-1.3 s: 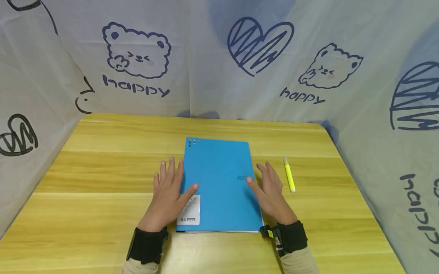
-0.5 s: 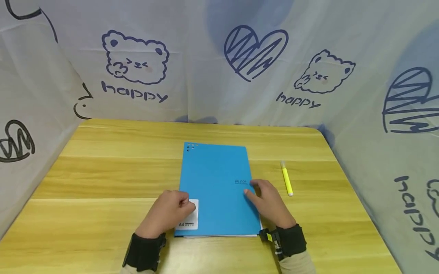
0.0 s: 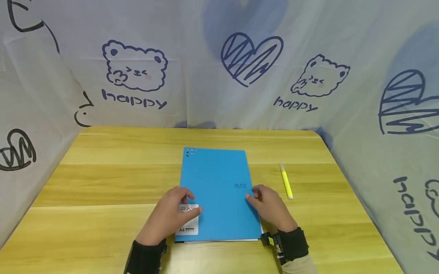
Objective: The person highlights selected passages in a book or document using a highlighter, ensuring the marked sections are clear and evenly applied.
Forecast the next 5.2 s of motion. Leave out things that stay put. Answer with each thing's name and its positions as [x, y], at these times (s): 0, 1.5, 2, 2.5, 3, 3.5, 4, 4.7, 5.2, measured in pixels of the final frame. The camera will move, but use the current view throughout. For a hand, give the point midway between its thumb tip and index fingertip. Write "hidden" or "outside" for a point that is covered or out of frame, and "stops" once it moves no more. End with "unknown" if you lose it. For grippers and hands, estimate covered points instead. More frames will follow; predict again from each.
blue folder with black interior: [217, 193] [217, 193] [217, 193] [218, 192] [215, 184] [170, 191] [170, 195] stops
printed document pages: hidden hidden hidden hidden [218, 192] [218, 192] [218, 192] [217, 189] [194, 191]
left hand: [198, 201] [202, 218] [202, 219] [205, 218] [200, 215] [157, 211] [110, 200] [211, 214] [149, 198]
right hand: [246, 191] [249, 195] [249, 194] [251, 188] [251, 177] [242, 196] [243, 206] [239, 199] [242, 204]

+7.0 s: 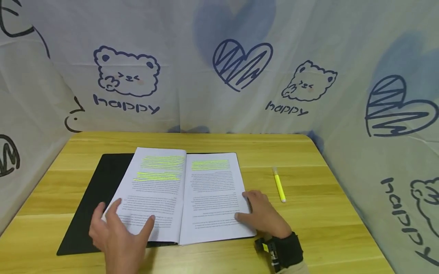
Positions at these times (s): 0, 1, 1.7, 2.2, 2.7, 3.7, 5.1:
yellow highlighter: [279, 186] [281, 186] [278, 187] [277, 187] [268, 184] [212, 230] [206, 237]
clear highlighter cap: [275, 171] [275, 172] [273, 172] [272, 173] [262, 172] [192, 231] [189, 238]
left hand: [141, 206] [253, 231] [343, 204] [235, 244] [170, 227] [193, 227] [190, 233]
right hand: [237, 200] [278, 191] unknown

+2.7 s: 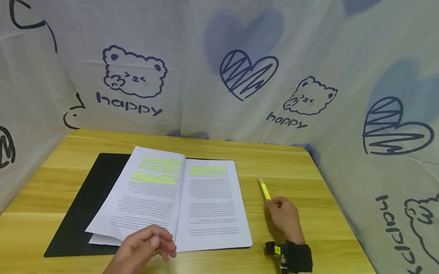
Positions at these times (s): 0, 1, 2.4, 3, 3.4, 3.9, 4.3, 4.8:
yellow highlighter: [266, 193] [210, 236] [204, 244] [208, 244] [205, 247] [233, 215] [228, 214] [221, 219]
clear highlighter cap: [261, 180] [191, 237] [187, 244] [191, 246] [188, 246] [166, 232] [176, 242] hidden
left hand: [169, 231] [191, 233] [187, 239] [191, 241] [187, 241] [168, 221] [180, 239] [203, 264]
right hand: [264, 198] [222, 232] [217, 241] [222, 239] [219, 246] [247, 220] [235, 221] [228, 225]

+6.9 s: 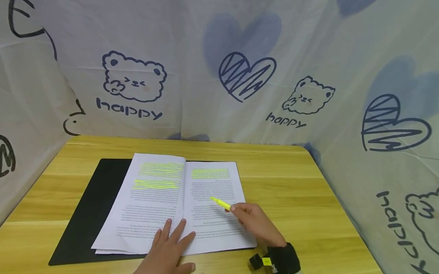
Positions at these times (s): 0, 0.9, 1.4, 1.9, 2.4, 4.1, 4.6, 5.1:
yellow highlighter: [226, 205] [245, 187] [251, 183] [249, 180] [239, 173] [232, 173] stops
right hand: [227, 204] [243, 187] [249, 180] [245, 177] [236, 171] [225, 174] stops

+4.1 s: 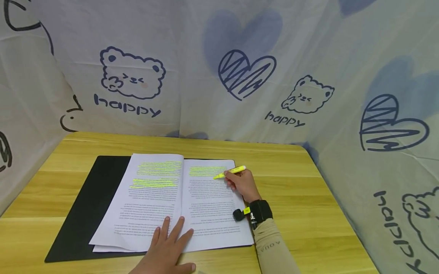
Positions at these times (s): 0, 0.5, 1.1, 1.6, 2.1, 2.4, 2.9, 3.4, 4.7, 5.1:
right hand: [224, 173] [223, 172] [224, 172] [225, 172] [226, 171] [227, 171] [228, 171] [229, 171] [232, 170] [233, 170]

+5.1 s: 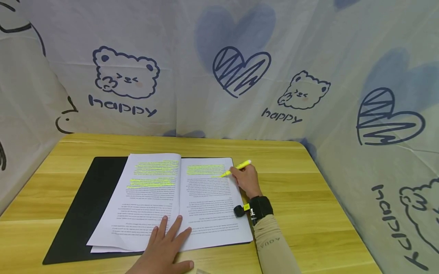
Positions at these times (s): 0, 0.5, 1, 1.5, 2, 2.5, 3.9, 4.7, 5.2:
yellow highlighter: [237, 168] [238, 168] [239, 168] [240, 168] [243, 167] [229, 162] [204, 172] stops
right hand: [230, 168] [231, 168] [232, 168] [233, 169] [236, 167] [222, 164] [198, 173] stops

